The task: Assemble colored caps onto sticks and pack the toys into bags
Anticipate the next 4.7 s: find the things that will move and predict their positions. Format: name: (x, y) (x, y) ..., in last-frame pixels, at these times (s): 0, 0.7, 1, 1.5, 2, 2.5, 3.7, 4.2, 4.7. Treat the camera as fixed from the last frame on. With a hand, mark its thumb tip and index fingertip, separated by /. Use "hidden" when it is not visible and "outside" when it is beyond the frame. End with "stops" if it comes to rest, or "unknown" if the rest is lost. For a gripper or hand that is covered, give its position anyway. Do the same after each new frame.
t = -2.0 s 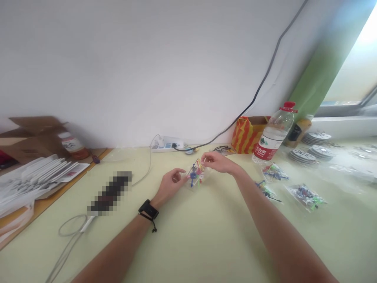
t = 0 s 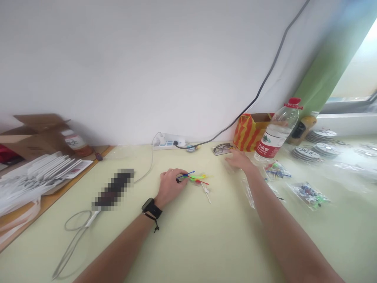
blue plastic stick: (187, 174) (183, 174) (179, 173) (170, 169) (173, 169) (175, 167) (185, 179) stops
black plastic stick: hidden (178, 185) (178, 185) (178, 185) (180, 193) (179, 193) (174, 180) (182, 164) (189, 171)
green plastic stick: (194, 178) (188, 177) (189, 174) (198, 188) stops
black round cap: hidden (177, 186) (177, 186) (177, 186) (180, 194) (179, 194) (175, 181) (178, 170) (176, 173)
green round cap: (193, 179) (186, 177) (187, 174) (202, 189) stops
left hand: (187, 178)/(188, 175) (186, 178)/(183, 177) (184, 173)/(183, 176) (174, 166)/(172, 169) (174, 166)/(173, 167) (176, 170)/(175, 169) (166, 166)/(168, 166) (179, 174)/(180, 171) (175, 176)/(178, 172)
right hand: (225, 157)/(226, 152) (190, 176)/(189, 175) (189, 178)/(192, 180) (189, 178)/(186, 173) (192, 191)/(188, 189) (175, 170)/(173, 170) (178, 183)/(177, 182) (181, 167)/(180, 168) (203, 187)/(196, 186)

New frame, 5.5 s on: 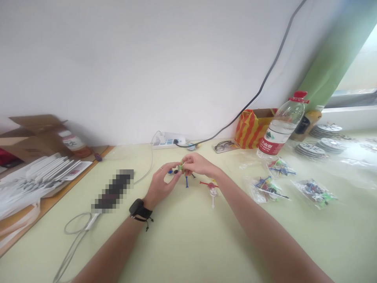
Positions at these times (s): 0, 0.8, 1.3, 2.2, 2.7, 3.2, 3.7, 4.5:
green plastic stick: (182, 169) (189, 172) stops
red plastic stick: (210, 185) (210, 185) (215, 185) (207, 167) (180, 170) (180, 171) hidden hidden
green round cap: (180, 168) (172, 178) (168, 178) stops
red round cap: (211, 186) (211, 186) (214, 185) (191, 176) (178, 171) (178, 171) (178, 177) (175, 178)
left hand: (178, 172)/(180, 165) (172, 182)/(171, 183) (173, 179)/(174, 171) (174, 172)/(176, 167) (183, 174)/(180, 164) (180, 172)/(178, 167) (180, 179)/(181, 179) (178, 179)/(179, 177)
right hand: (182, 169)/(183, 167) (196, 173)/(198, 170) (214, 187)/(213, 183) (207, 169)/(206, 166) (180, 166)/(181, 171) (180, 169)/(179, 163) (192, 168)/(193, 165) (189, 176)/(187, 171)

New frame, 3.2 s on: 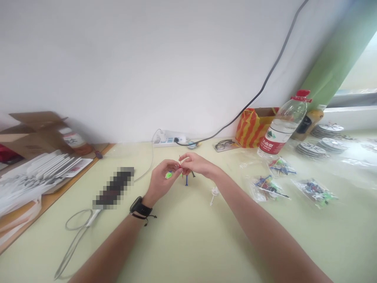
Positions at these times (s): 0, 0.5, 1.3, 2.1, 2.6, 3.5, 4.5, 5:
red plastic stick: (181, 169) hidden hidden (188, 177) stops
yellow plastic stick: hidden hidden hidden (205, 165) (176, 168) hidden (184, 167) (188, 172)
yellow round cap: (213, 176) (213, 176) (213, 176) (205, 166) (175, 168) (149, 203) (160, 187) (160, 187)
left hand: (180, 170)/(179, 166) (181, 178)/(181, 177) (178, 178)/(179, 175) (175, 167)/(178, 159) (175, 178)/(176, 176) (156, 165)/(153, 166) (154, 169)/(143, 162) (169, 185)/(164, 182)
right hand: (181, 167)/(180, 161) (192, 167)/(194, 163) (190, 175)/(187, 170) (209, 174)/(205, 170) (177, 171)/(177, 171) (154, 208)/(151, 208) (181, 171)/(181, 171) (214, 190)/(209, 181)

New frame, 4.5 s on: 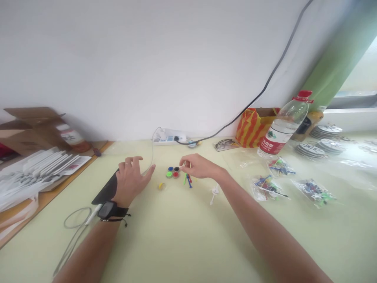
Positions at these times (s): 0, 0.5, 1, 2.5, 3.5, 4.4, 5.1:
blue plastic stick: (189, 181) (189, 181) (189, 181) (189, 181) (190, 183) (181, 180) (179, 179)
red plastic stick: (190, 178) (190, 178) (190, 178) hidden hidden hidden (182, 178)
yellow plastic stick: (184, 166) (189, 170) (189, 170) hidden (187, 168) hidden (181, 180)
white plastic stick: (214, 194) (214, 194) (214, 195) (179, 178) hidden hidden hidden
yellow round cap: (161, 186) (161, 185) (165, 181) (169, 181) stops
white round cap: (215, 191) (215, 191) (215, 191) (177, 177) (176, 182) stops
left hand: (154, 167)/(143, 160) (170, 184)/(164, 180) (172, 183)/(172, 184) (177, 179)/(179, 176) (177, 183)/(181, 177) (180, 188)/(178, 166) (180, 188)/(178, 166)
right hand: (182, 170)/(181, 170) (215, 188)/(210, 180) (217, 197)/(213, 189) (176, 180)/(179, 173) (185, 173)/(187, 168) (179, 175)/(179, 172) (189, 168)/(181, 162)

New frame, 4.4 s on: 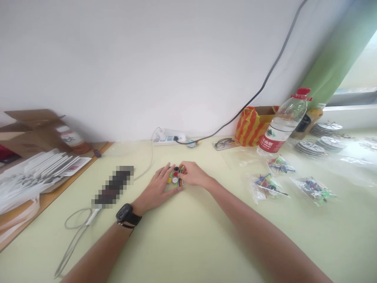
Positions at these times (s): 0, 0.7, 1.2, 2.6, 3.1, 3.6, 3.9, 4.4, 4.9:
clear plastic bag: (266, 186) (266, 186) (266, 186) (265, 185) (245, 179) (243, 177) (242, 178) (227, 189) (209, 163)
bunch of colored sticks with caps: (267, 185) (267, 185) (267, 185) (265, 185) (247, 179) (245, 177) (244, 178) (230, 186) (210, 164)
left hand: (180, 188)/(177, 166) (180, 188)/(177, 166) (179, 188)/(177, 167) (179, 226)/(191, 190) unknown
right hand: (179, 175)/(179, 172) (188, 168)/(181, 162) (184, 170)/(180, 165) (275, 185)/(284, 194) (255, 181)/(265, 193) (257, 187)/(262, 193) (256, 177)/(262, 187) (237, 188)/(245, 188) (216, 161)/(219, 160)

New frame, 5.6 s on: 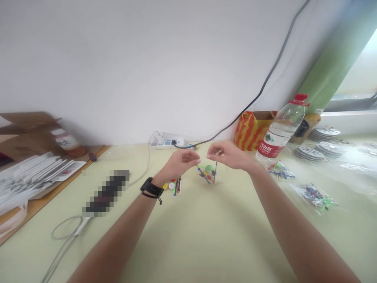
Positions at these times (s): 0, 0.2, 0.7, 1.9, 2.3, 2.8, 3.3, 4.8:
clear plastic bag: (206, 168) (206, 167) (216, 147) (236, 162) (242, 165) stops
green plastic stick: (209, 170) (208, 171) (206, 174) (190, 160) (186, 158) (192, 164) (194, 166) (204, 177)
green round cap: (209, 169) (208, 171) hidden (192, 159) hidden hidden hidden (188, 173)
bunch of colored sticks with caps: (207, 174) (207, 176) (209, 182) (209, 182) (211, 187) (222, 186) stops
left hand: (204, 162)/(201, 161) (203, 160)/(201, 158) (204, 172)/(203, 167) (197, 162)/(193, 159) (192, 157)/(191, 159) (201, 169)/(196, 166) (199, 171)/(195, 170) (190, 177)/(191, 175)
right hand: (208, 157)/(210, 159) (208, 158)/(209, 160) (220, 134)/(222, 137) (229, 154)/(233, 153) (202, 184)/(200, 181) (195, 164)/(195, 168) (197, 168)/(195, 169) (219, 185)/(220, 180)

